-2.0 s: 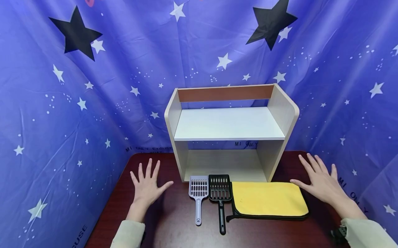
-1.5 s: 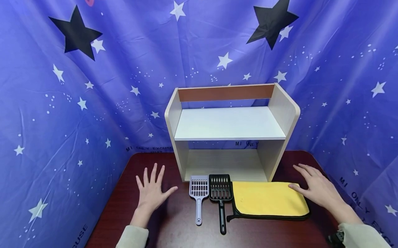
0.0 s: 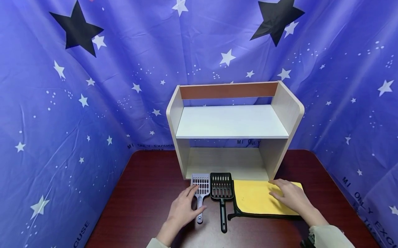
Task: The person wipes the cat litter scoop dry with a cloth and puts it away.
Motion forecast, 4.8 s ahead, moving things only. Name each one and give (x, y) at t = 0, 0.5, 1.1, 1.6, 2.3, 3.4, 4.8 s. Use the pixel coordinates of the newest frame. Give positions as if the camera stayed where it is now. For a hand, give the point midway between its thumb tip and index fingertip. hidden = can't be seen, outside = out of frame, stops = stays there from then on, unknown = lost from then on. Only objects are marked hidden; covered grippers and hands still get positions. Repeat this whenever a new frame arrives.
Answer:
black litter scoop: (222, 194) (222, 194) (222, 194) (222, 195) (221, 194) (219, 181) (225, 192)
yellow cloth with black edging: (270, 198) (270, 198) (270, 198) (270, 198) (270, 199) (258, 192) (246, 194)
left hand: (204, 197) (218, 206) (227, 212) (227, 212) (222, 210) (210, 194) (221, 197)
right hand: (273, 189) (269, 188) (269, 187) (271, 188) (275, 188) (266, 178) (241, 178)

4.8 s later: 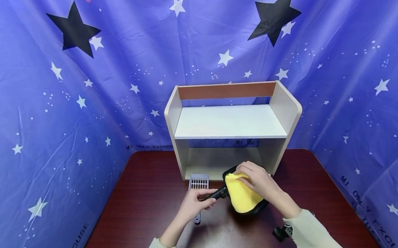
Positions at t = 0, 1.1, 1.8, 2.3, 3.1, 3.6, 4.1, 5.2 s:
yellow cloth with black edging: (245, 194) (248, 192) (252, 187) (241, 191) (241, 192) (246, 191) (250, 189) (254, 174)
left hand: (220, 197) (219, 199) (212, 200) (212, 197) (219, 198) (216, 199) (215, 199) (206, 201)
right hand: (239, 178) (249, 173) (256, 172) (243, 178) (242, 175) (249, 173) (253, 172) (257, 163)

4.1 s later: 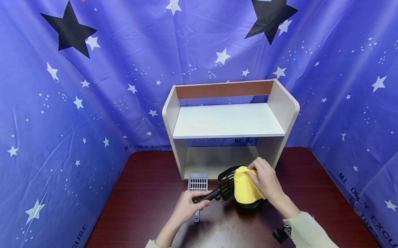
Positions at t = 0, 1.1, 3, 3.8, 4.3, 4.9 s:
black litter scoop: (225, 189) (222, 194) (226, 191) (223, 187) (218, 183) (229, 190)
yellow cloth with black edging: (249, 187) (253, 173) (244, 178) (247, 185) (252, 188) (237, 178)
left hand: (213, 199) (205, 200) (204, 195) (202, 191) (197, 190) (208, 194)
right hand: (251, 171) (255, 161) (246, 170) (243, 175) (249, 176) (239, 175)

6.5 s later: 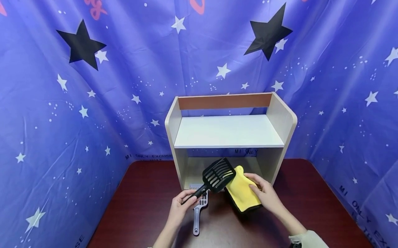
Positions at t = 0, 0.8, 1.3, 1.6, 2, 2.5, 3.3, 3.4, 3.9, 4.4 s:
yellow cloth with black edging: (243, 191) (239, 183) (233, 196) (229, 201) (229, 206) (244, 186) (237, 200) (235, 202) (232, 209) (235, 208)
left hand: (199, 196) (213, 202) (214, 196) (216, 196) (216, 197) (217, 201) (217, 199) (217, 199) (216, 197) (207, 196)
right hand: (250, 181) (245, 177) (239, 188) (234, 193) (231, 196) (250, 176) (240, 190) (238, 193) (233, 199) (241, 199)

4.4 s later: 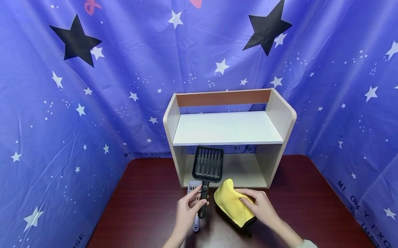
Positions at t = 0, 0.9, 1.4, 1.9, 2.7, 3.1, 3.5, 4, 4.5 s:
black litter scoop: (207, 175) (192, 135) (188, 129) stops
lavender litter scoop: (195, 190) (195, 190) (195, 190) (195, 190) (195, 190) (195, 190) (195, 202) (205, 203) (210, 205)
yellow cloth with black edging: (234, 205) (238, 206) (240, 208) (241, 208) (242, 208) (242, 210) (241, 210) (237, 216) (231, 208)
left hand: (206, 193) (193, 150) (184, 134) (180, 145) (183, 188) (196, 212) (200, 216) (197, 207) (206, 206)
right hand: (240, 196) (244, 197) (246, 199) (247, 199) (248, 199) (247, 200) (245, 200) (236, 203) (232, 192)

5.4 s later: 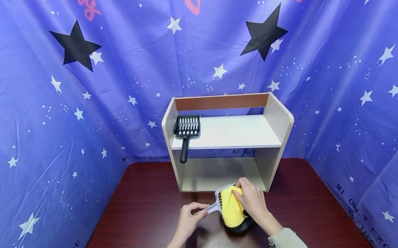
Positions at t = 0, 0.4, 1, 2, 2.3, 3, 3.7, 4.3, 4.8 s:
lavender litter scoop: (218, 203) (216, 204) (217, 202) (216, 204) (213, 201) (215, 202) (213, 204) (209, 200) (204, 197)
yellow cloth with black edging: (234, 208) (241, 204) (232, 206) (237, 205) (242, 200) (236, 183) (223, 193) (235, 197) (239, 200)
left hand: (211, 210) (207, 211) (211, 209) (207, 210) (201, 207) (199, 205) (198, 203) (191, 200) (187, 200)
right hand: (238, 192) (245, 189) (234, 192) (244, 189) (249, 185) (241, 176) (226, 193) (236, 191) (242, 190)

